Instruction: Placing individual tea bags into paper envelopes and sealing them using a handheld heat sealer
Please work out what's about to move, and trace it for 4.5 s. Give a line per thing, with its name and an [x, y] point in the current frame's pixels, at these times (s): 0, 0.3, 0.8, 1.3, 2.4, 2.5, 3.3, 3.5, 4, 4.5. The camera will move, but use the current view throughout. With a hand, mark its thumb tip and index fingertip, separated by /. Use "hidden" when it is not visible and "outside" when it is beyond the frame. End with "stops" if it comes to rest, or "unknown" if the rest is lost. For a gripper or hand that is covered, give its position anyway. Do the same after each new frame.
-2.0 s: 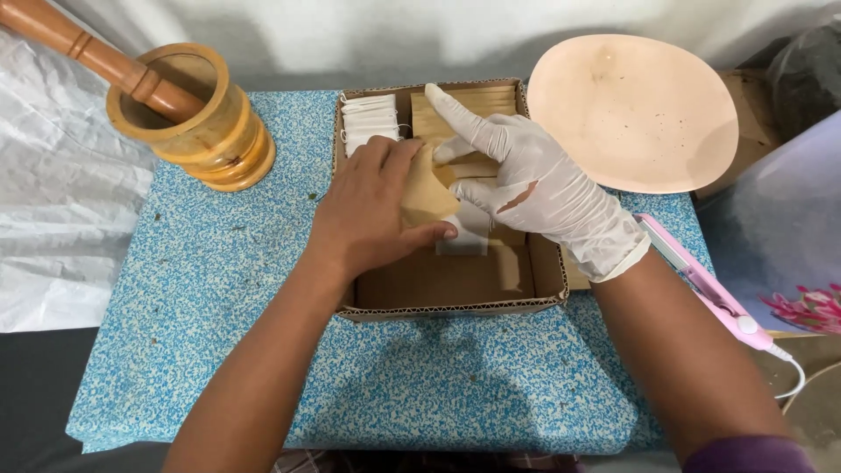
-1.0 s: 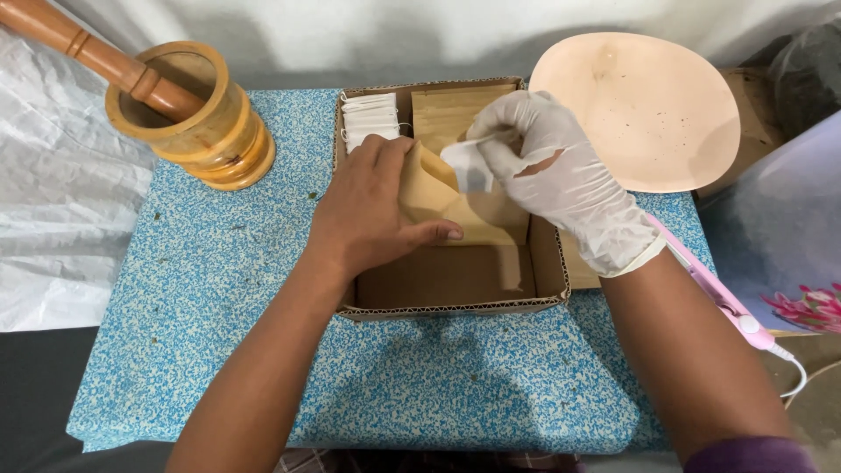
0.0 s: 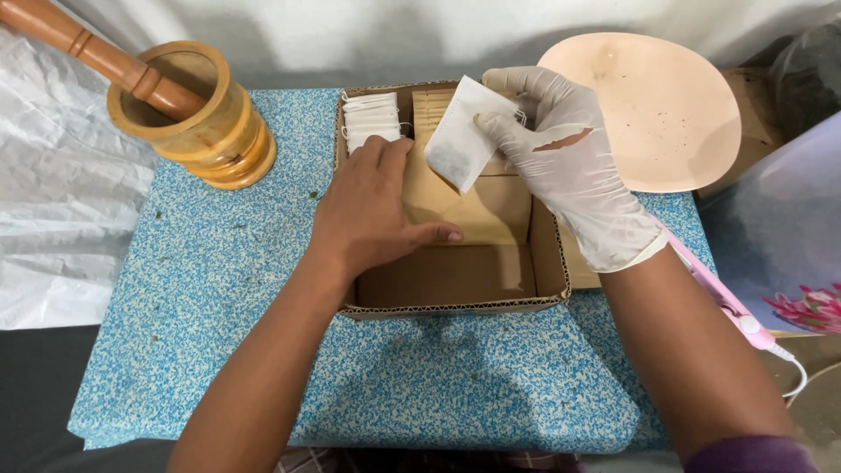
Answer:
white tea bag: [468, 134] [465, 133] [454, 147] hidden hidden hidden hidden hidden hidden hidden
left hand: [462, 238]/[410, 148] [465, 239]/[411, 146] [464, 235]/[411, 151] [463, 236]/[411, 150] [462, 227]/[407, 147] [464, 226]/[408, 151] [462, 228]/[409, 141] [462, 226]/[406, 143] [462, 220]/[401, 146] [452, 221]/[400, 138]
right hand: [485, 117]/[489, 80] [471, 131]/[483, 79] [460, 141]/[467, 91] [459, 158]/[453, 118] [459, 201]/[453, 107] [459, 196]/[449, 118] [466, 163]/[452, 104] [459, 160]/[450, 97] [446, 189]/[427, 113] [455, 172]/[427, 112]

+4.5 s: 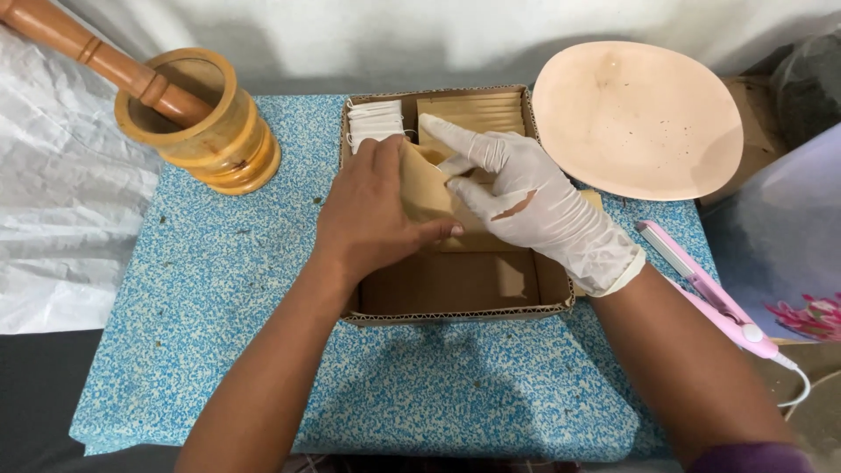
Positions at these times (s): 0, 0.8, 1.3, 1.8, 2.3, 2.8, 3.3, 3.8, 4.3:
left hand: [457, 228]/[406, 146] [457, 216]/[390, 124] [453, 223]/[397, 128] [457, 220]/[395, 127] [452, 226]/[403, 130] [453, 227]/[401, 130] [445, 231]/[400, 116] stops
right hand: [460, 180]/[433, 121] [446, 171]/[454, 86] [437, 188]/[421, 115] [438, 183]/[437, 106] [441, 196]/[419, 124] [443, 194]/[427, 118] [455, 166]/[450, 95] [460, 165]/[456, 88] [443, 189]/[441, 113]

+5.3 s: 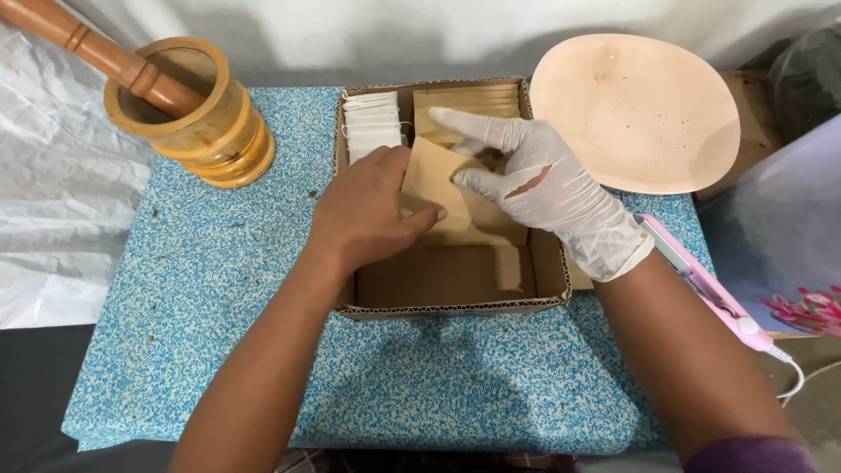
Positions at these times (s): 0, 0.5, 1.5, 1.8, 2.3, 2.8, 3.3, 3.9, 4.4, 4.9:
brown paper envelope: [435, 188] [440, 184] [453, 213] [478, 219] [478, 219] [478, 219] [478, 219] [478, 219] [478, 219] [453, 226]
pink handheld heat sealer: [706, 288] [706, 288] [706, 288] [706, 288] [735, 260] [713, 283] [763, 241] [566, 160] [514, 165] [518, 164]
left hand: [440, 212]/[412, 181] [436, 215]/[402, 182] [458, 230]/[435, 152] [547, 197]/[559, 140] [609, 236]/[629, 197] [679, 290]/[696, 250] [662, 283]/[712, 202] [463, 213]/[440, 140] [455, 207]/[429, 161] [425, 206]/[416, 180]
right hand: [456, 176]/[442, 116] [456, 162]/[438, 105] [494, 177]/[485, 141] [578, 186]/[573, 144] [674, 259]/[678, 204] [663, 290]/[684, 255] [684, 250]/[703, 206] [541, 192]/[529, 135] [506, 192]/[500, 148] [496, 191]/[492, 145]

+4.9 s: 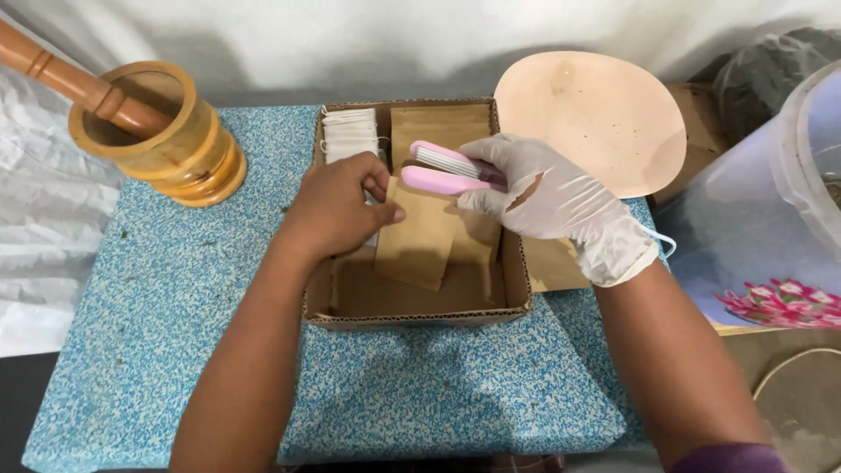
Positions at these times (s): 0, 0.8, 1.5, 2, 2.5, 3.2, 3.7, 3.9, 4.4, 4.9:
brown paper envelope: [419, 234] [404, 224] [405, 215] [400, 211] [400, 214] stops
pink handheld heat sealer: [470, 172] [461, 167] [449, 174] [436, 176] [430, 179] [426, 179] [423, 181] [422, 180] [429, 179] [429, 179]
left hand: [393, 216]/[384, 192] [379, 195]/[383, 180] [378, 186]/[365, 162] [377, 183]/[355, 155] [383, 199]/[374, 191] [386, 201]/[373, 197] [389, 184]/[383, 178] [386, 177]/[384, 170] [389, 210]/[377, 149] [386, 203]/[378, 165]
right hand: [459, 199]/[454, 156] [457, 191]/[455, 144] [450, 188]/[439, 147] [438, 188]/[429, 156] [433, 193]/[422, 157] [431, 186]/[422, 158] [427, 186]/[417, 164] [426, 189]/[418, 154] [421, 195]/[453, 180] [419, 198]/[451, 177]

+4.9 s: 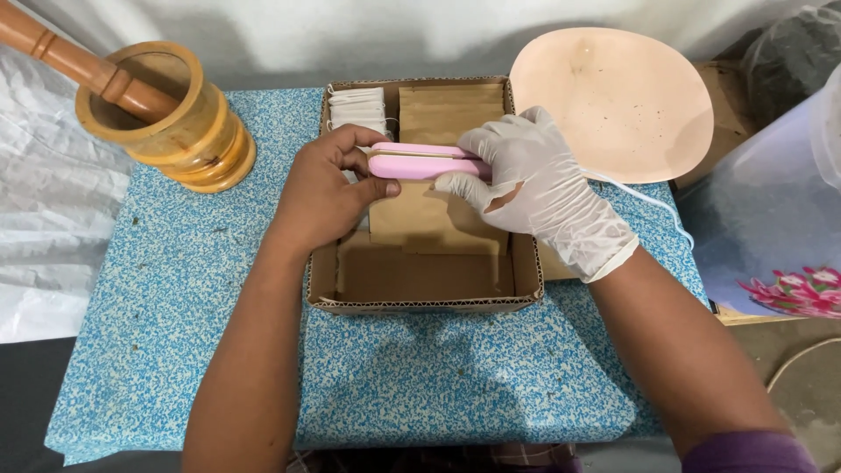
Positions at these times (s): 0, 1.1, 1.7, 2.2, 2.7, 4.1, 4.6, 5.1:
pink handheld heat sealer: [448, 162] [447, 163] [431, 161] stops
left hand: [399, 189]/[391, 148] [400, 164]/[399, 154] [387, 157]/[379, 182] [387, 156]/[368, 188] [387, 158]/[387, 173] [386, 158]/[376, 184] [386, 158]/[387, 175] [385, 157]/[385, 173]
right hand: [433, 183]/[467, 161] [434, 174]/[478, 177] [414, 178]/[409, 95] [415, 181]/[411, 101] [410, 186]/[408, 102] [408, 192]/[408, 104] stops

